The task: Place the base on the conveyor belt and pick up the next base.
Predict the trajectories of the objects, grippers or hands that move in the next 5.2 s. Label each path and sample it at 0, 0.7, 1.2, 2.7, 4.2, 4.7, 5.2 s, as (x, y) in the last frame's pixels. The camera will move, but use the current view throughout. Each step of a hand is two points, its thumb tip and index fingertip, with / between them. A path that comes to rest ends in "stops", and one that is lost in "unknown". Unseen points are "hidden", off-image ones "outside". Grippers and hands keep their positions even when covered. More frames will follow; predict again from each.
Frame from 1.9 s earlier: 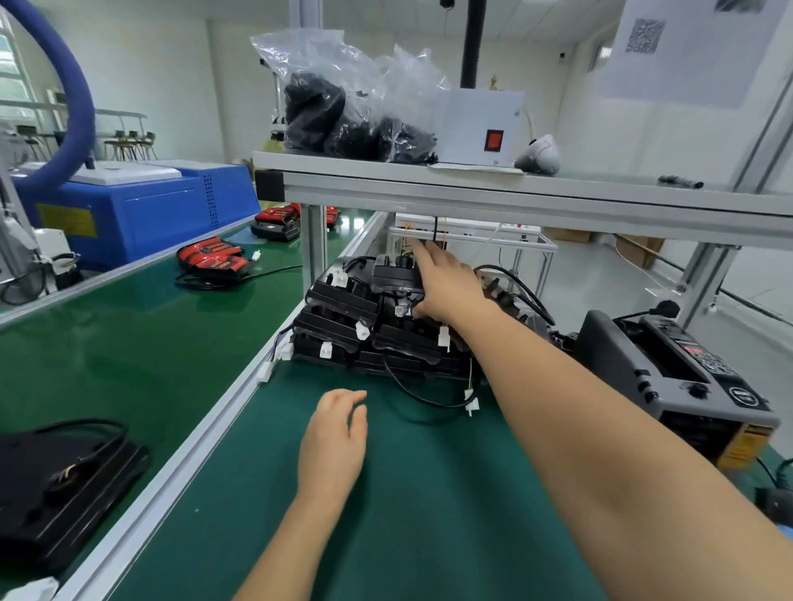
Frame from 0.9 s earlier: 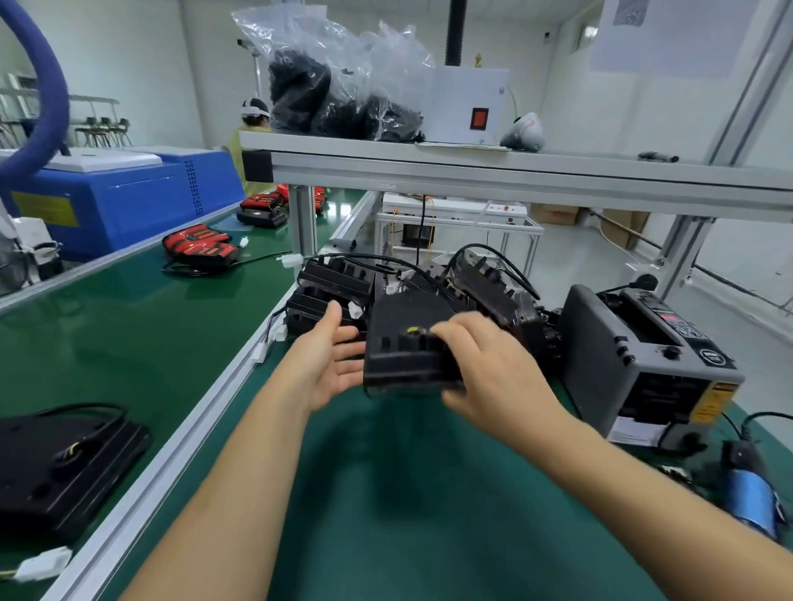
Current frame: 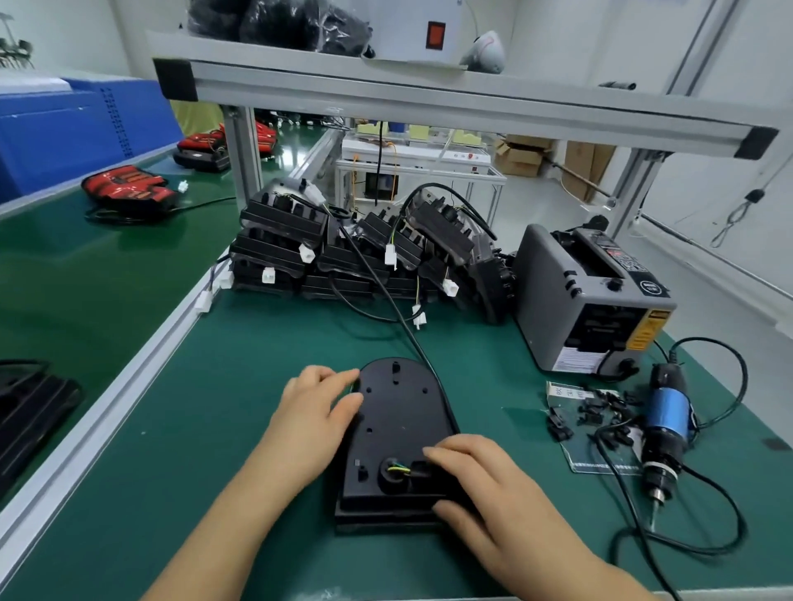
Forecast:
black plastic base with cable: (394, 440) (415, 431) (414, 433) (412, 450) (412, 450) (405, 441) (402, 441)
small black cable clamp: hidden hidden hidden (430, 414) (441, 466) (428, 476) (422, 473)
left hand: (357, 389)/(361, 366) (421, 489)/(432, 489) (422, 486)/(433, 491) (421, 398)/(431, 394) (418, 447)/(425, 451) (413, 479)/(413, 478) (412, 476)/(413, 480)
right hand: (431, 508)/(425, 456) (462, 466)/(454, 457) (557, 403)/(543, 390) (421, 428)/(432, 418) (441, 460)/(451, 476) (430, 484)/(438, 479) (418, 481)/(443, 483)

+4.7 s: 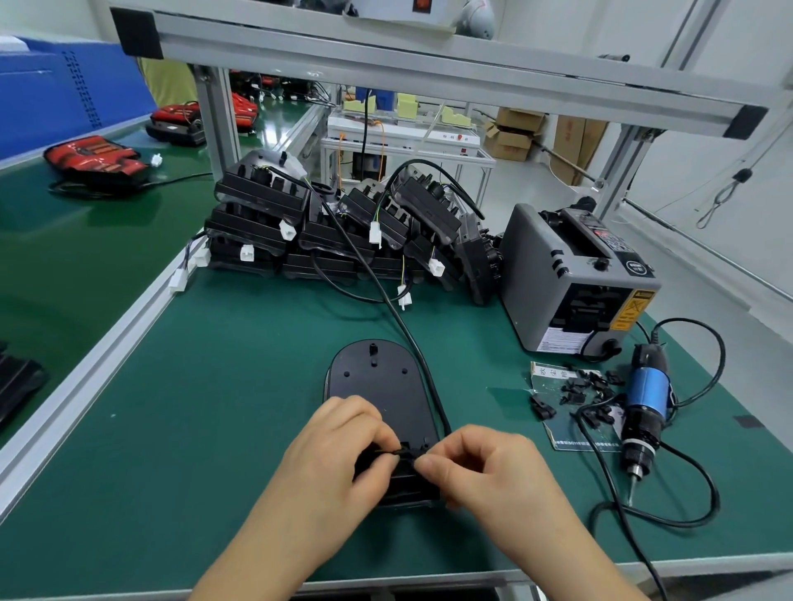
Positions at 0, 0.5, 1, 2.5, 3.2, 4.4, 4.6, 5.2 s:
left hand: (395, 458)/(395, 457) (394, 455)/(395, 459) (402, 451)/(398, 445) (409, 442)/(413, 451) stops
right hand: (412, 463)/(420, 458) (400, 460)/(426, 462) (402, 459)/(416, 446) (567, 390)/(565, 389) (515, 398)/(523, 395) (416, 443)/(424, 441) (418, 443)/(425, 440) (421, 434)/(425, 433)

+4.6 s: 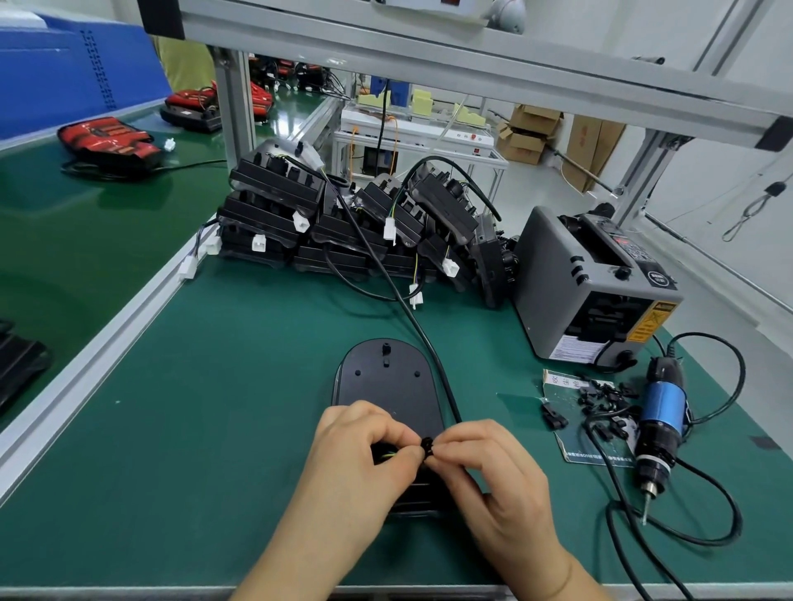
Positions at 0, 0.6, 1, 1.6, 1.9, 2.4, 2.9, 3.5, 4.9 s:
small black cable clamp: (425, 447) (425, 445) (428, 446) (426, 445) (427, 444) (421, 447) (418, 455) (414, 460) (408, 460)
left hand: (420, 446)/(429, 463) (421, 445)/(428, 461) (421, 444)/(429, 460) (421, 442)/(427, 458) (419, 445)/(426, 457) (417, 453)/(412, 443) (424, 462)/(419, 460) (434, 480)/(418, 454) (408, 472)/(399, 465)
right hand: (431, 449)/(438, 446) (434, 440)/(438, 438) (438, 440)/(450, 450) (435, 451)/(451, 450) (428, 456)/(428, 434) (422, 445)/(429, 451) (418, 458)/(429, 458) (412, 450)/(421, 455) (409, 456)/(411, 450)

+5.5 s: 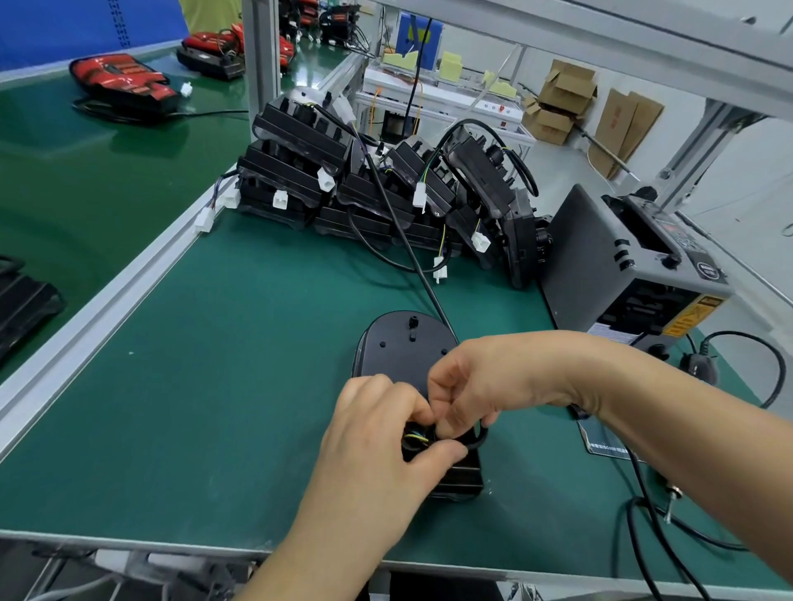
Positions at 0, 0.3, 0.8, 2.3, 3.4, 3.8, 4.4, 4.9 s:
blue and black electric screwdriver: (700, 374) (700, 374) (700, 374) (783, 376) (579, 260) (575, 261) (575, 263) (566, 264)
left hand: (470, 456)/(434, 434) (448, 453)/(441, 451) (417, 454)/(428, 450) (432, 451)/(434, 450) (428, 452)/(436, 450) (431, 453)/(437, 449) stops
right hand: (428, 434)/(436, 424) (432, 434)/(435, 427) (425, 427)/(438, 420) (774, 340)/(740, 354) (570, 204)/(530, 220) (568, 203)/(522, 201) (569, 209)/(521, 197) (540, 211)/(499, 219)

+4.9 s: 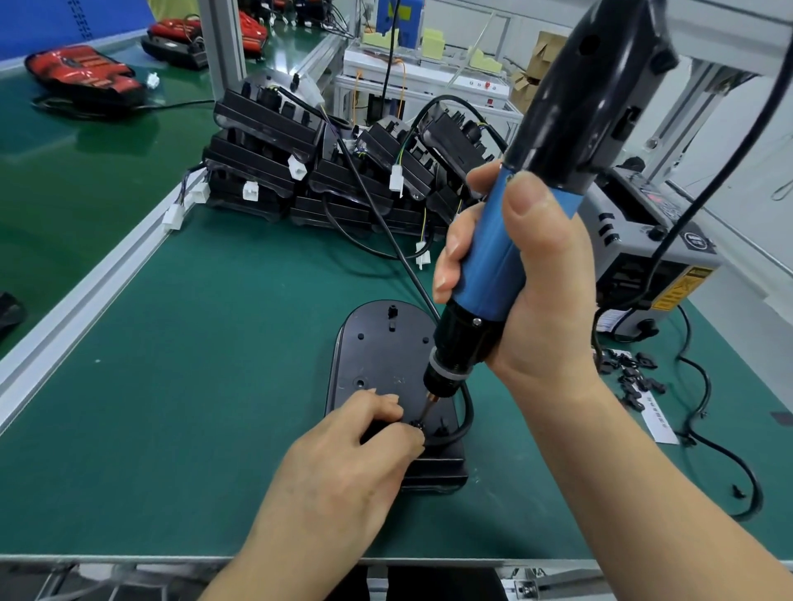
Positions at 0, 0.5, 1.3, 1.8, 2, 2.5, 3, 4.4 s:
blue and black electric screwdriver: (514, 242) (497, 244) (752, 337) (692, 385) (685, 385) (681, 385) (682, 377) (682, 377)
left hand: (411, 444)/(418, 437) (411, 446)/(417, 438) (422, 449)/(426, 447) (423, 450)/(426, 449) (424, 451)/(427, 447) (427, 452)/(429, 453) (428, 445)/(429, 451) (423, 452)/(428, 440)
right hand: (500, 185)/(461, 198) (472, 193)/(443, 203) (758, 281)/(741, 306) (673, 339)/(687, 370) (659, 340)/(691, 368) (658, 352)/(699, 380) (643, 288)/(648, 293) (543, 295)/(550, 308)

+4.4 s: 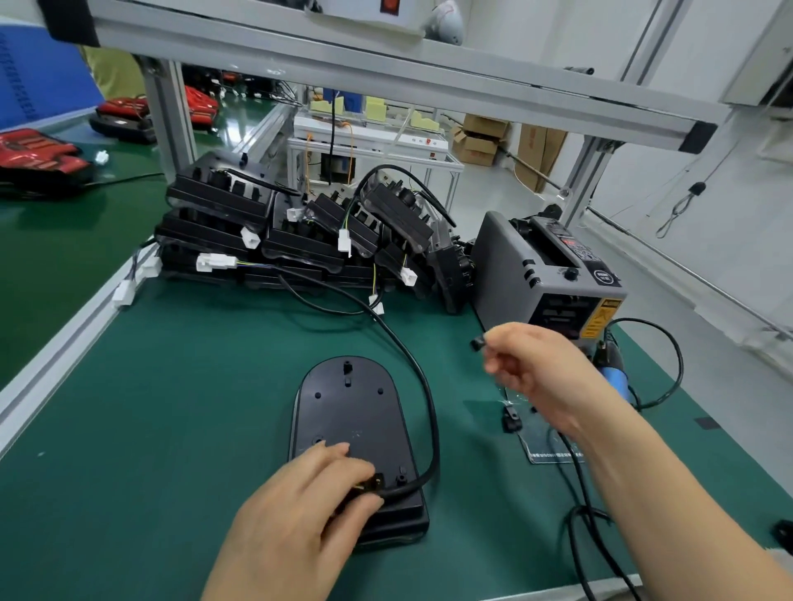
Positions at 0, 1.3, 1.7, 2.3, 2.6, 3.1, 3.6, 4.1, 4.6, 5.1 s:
small piece of tape: (477, 343) (321, 439) stops
left hand: (380, 505)/(385, 492) (298, 441)/(300, 395) (297, 441)/(301, 395) (312, 433)/(302, 397) (313, 434)/(301, 399) (247, 482)/(314, 436) (241, 518)/(321, 449) (271, 288)/(245, 222) (225, 282)/(227, 303) (293, 430)/(300, 451)
right hand: (480, 339)/(486, 351) (319, 427)/(331, 438) (318, 425)/(329, 436) (317, 424)/(325, 434) (319, 421)/(329, 428) (397, 409)/(371, 396) (413, 413)/(431, 376) (428, 394)/(410, 365) (412, 402)/(411, 384) (362, 440)/(368, 438)

